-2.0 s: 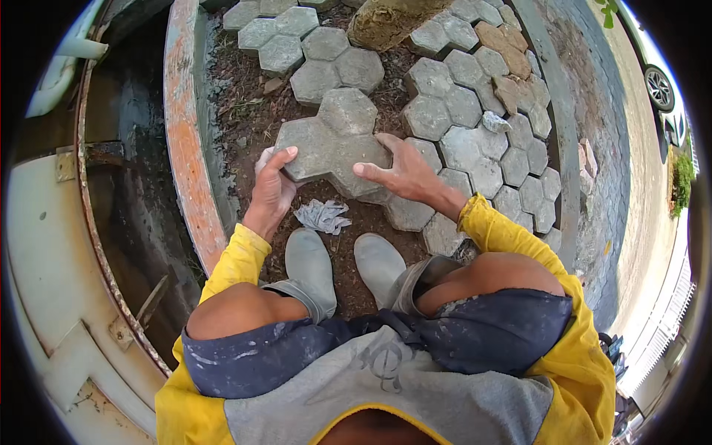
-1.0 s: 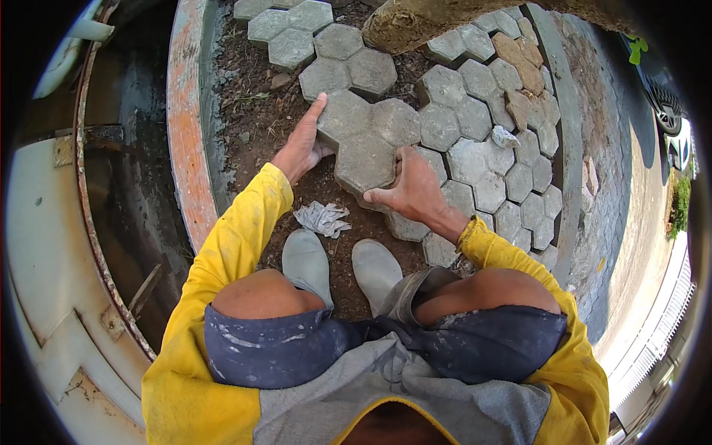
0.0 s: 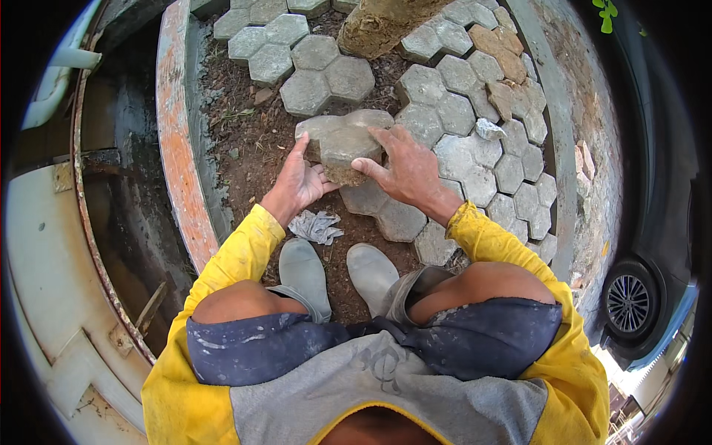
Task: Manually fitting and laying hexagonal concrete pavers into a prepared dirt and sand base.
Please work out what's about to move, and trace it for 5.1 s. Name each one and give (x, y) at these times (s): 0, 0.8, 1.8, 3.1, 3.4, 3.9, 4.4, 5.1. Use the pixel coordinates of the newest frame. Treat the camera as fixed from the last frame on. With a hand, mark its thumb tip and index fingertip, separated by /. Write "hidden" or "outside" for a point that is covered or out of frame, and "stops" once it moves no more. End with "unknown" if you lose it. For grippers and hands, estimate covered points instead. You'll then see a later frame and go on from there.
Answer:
gray three-hexagon concrete paver: (345, 139) (350, 144) (442, 194) (453, 201) (378, 192) (303, 205) (271, 183) (274, 176)
left hand: (307, 131)/(334, 140) (347, 154)/(347, 155) (374, 209)/(372, 170) (425, 195)/(407, 184) (321, 206)/(311, 144) (258, 224)/(272, 175) (242, 185)/(253, 149) (257, 160)/(272, 143)
right hand: (358, 164)/(375, 127) (361, 171)/(372, 137) (454, 191)/(429, 179) (460, 204)/(434, 203) (430, 220)/(431, 204) (442, 223)/(449, 205) (428, 218)/(432, 199) (405, 206)/(411, 176)

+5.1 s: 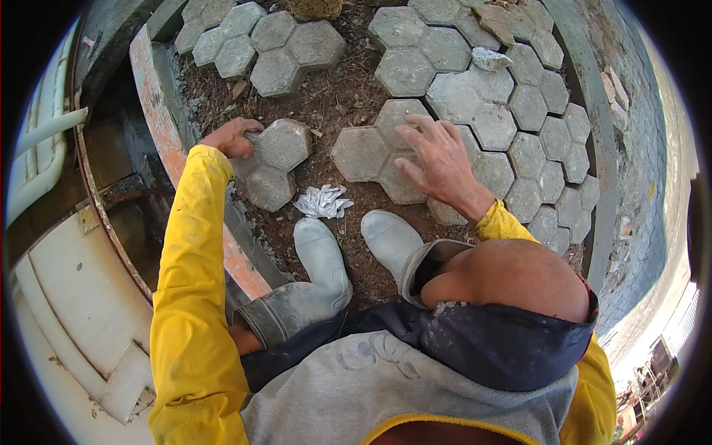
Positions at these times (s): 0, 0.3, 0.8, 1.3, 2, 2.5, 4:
gray three-hexagon concrete paver: (267, 162) (269, 168) (280, 175) stops
gray three-hexagon concrete paver: (388, 151) (388, 151) (382, 145) (349, 155) (325, 112) (333, 109) (325, 107)
left hand: (249, 152)/(262, 130) (263, 123)/(267, 131) (264, 155)/(280, 139) (266, 154)/(283, 139) (261, 122)/(270, 105) (287, 109)/(281, 100) (277, 95)/(278, 104)
right hand: (403, 163)/(402, 129) (362, 192)/(341, 129) (362, 179)/(338, 127) (355, 201)/(311, 143) (317, 147)/(278, 95) (353, 168)/(378, 103) (338, 164)/(335, 101)

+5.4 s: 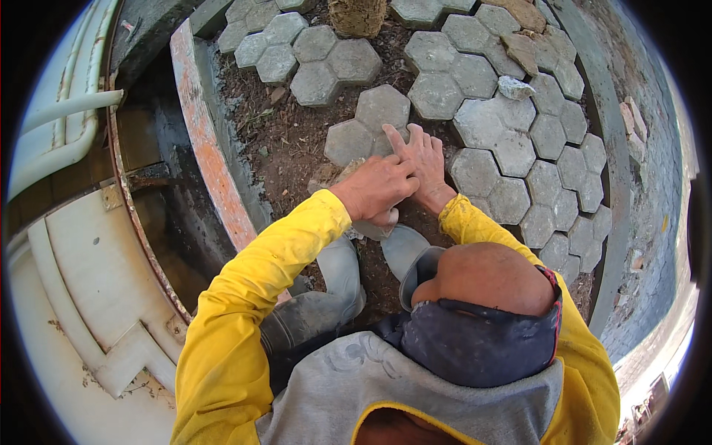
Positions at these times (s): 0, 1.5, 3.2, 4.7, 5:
gray three-hexagon concrete paver: (374, 133) (371, 134) (355, 134) (358, 123) (345, 122)
left hand: (391, 208)/(401, 189) (334, 139)/(319, 153) (325, 144)/(312, 154) (324, 115)/(321, 112) (319, 115)/(315, 113)
right hand: (396, 159)/(389, 124) (379, 160)/(412, 128) (376, 157)/(390, 132) (382, 156)/(398, 140) (370, 155)/(387, 150)

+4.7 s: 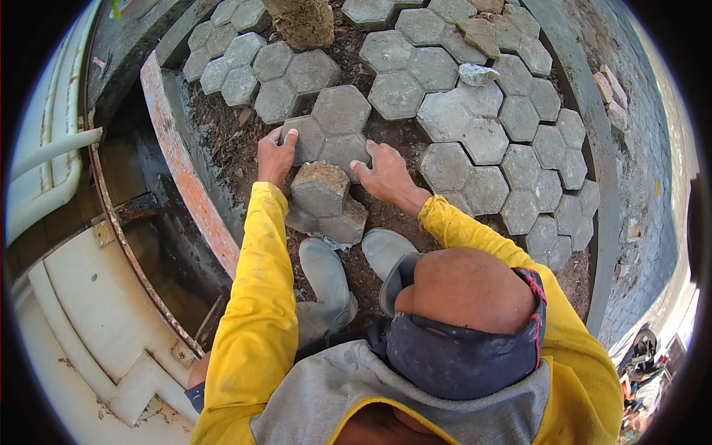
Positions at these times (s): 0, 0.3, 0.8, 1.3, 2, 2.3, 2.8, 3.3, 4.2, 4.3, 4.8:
gray three-hexagon concrete paver: (324, 202) (324, 202) (324, 202) (324, 202) (324, 202) (324, 202) (333, 199) (331, 203) (409, 193) (409, 192) (477, 166)
left hand: (296, 130)/(293, 126) (291, 129)/(288, 128) (275, 112)/(280, 115) (288, 124)/(292, 138) (279, 135)/(282, 156) (282, 135)/(279, 151) (276, 183)/(283, 192) (273, 187)/(285, 183) (364, 196)/(379, 204) (367, 198)/(381, 206) (467, 184)/(436, 176)
right hand: (356, 163)/(371, 144) (344, 164)/(361, 156) (341, 165)/(352, 159) (357, 159)/(376, 145) (356, 164)/(366, 145) (355, 169)/(364, 144) (348, 225)/(361, 188) (347, 232)/(363, 199) (416, 188)/(442, 185) (422, 189)/(446, 183) (500, 171)/(523, 162)

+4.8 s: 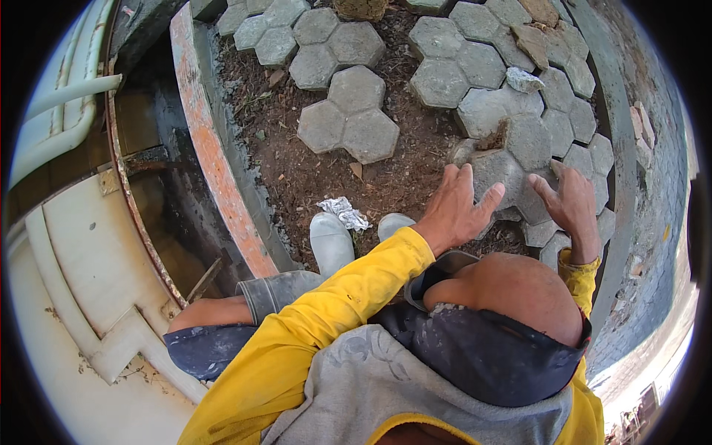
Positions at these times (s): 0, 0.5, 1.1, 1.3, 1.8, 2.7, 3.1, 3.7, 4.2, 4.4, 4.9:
gray three-hexagon concrete paver: (349, 116) (351, 119) (353, 119) (352, 129) (357, 148) stops
gray three-hexagon concrete paver: (330, 46) (330, 46) (330, 46) (330, 46) (330, 46) (334, 54) (337, 48) (333, 60) (325, 70) (331, 70) (330, 69)
left hand: (494, 185)/(461, 172) (325, 108)/(294, 102) (347, 97)/(325, 103) (350, 116)/(324, 123) (330, 100)/(295, 89) (330, 89)/(296, 56) (326, 79)/(295, 49) (328, 94)/(293, 59) (320, 98)/(289, 73) (324, 99)/(295, 78) (330, 92)/(293, 76)
right hand: (527, 178)/(549, 174) (524, 137)/(551, 126) (525, 136)/(549, 126) (526, 136)/(551, 126) (528, 136)/(553, 126) (525, 136)/(551, 126) stops

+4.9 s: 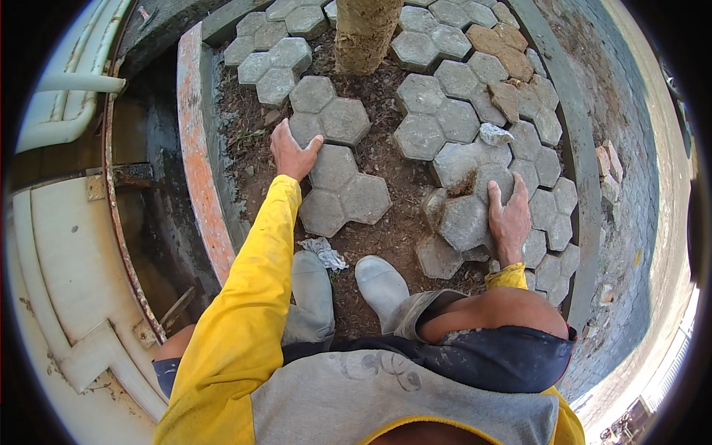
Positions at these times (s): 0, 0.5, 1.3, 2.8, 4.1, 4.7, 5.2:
gray three-hexagon concrete paver: (323, 115) (323, 117) (321, 107) (336, 106) (335, 105) (347, 108) (348, 106)
left hand: (319, 136)/(287, 116) (348, 95)/(287, 98) (329, 88)/(283, 99) (335, 140)/(294, 103) (332, 141)/(310, 101) (356, 140)/(318, 117) (363, 134)/(317, 114)
right hand: (494, 184)/(519, 173) (493, 185)/(518, 174) (491, 183)/(516, 175) (355, 142)/(366, 91) (347, 141)/(362, 101) (378, 134)/(364, 87) (380, 129)/(370, 86)

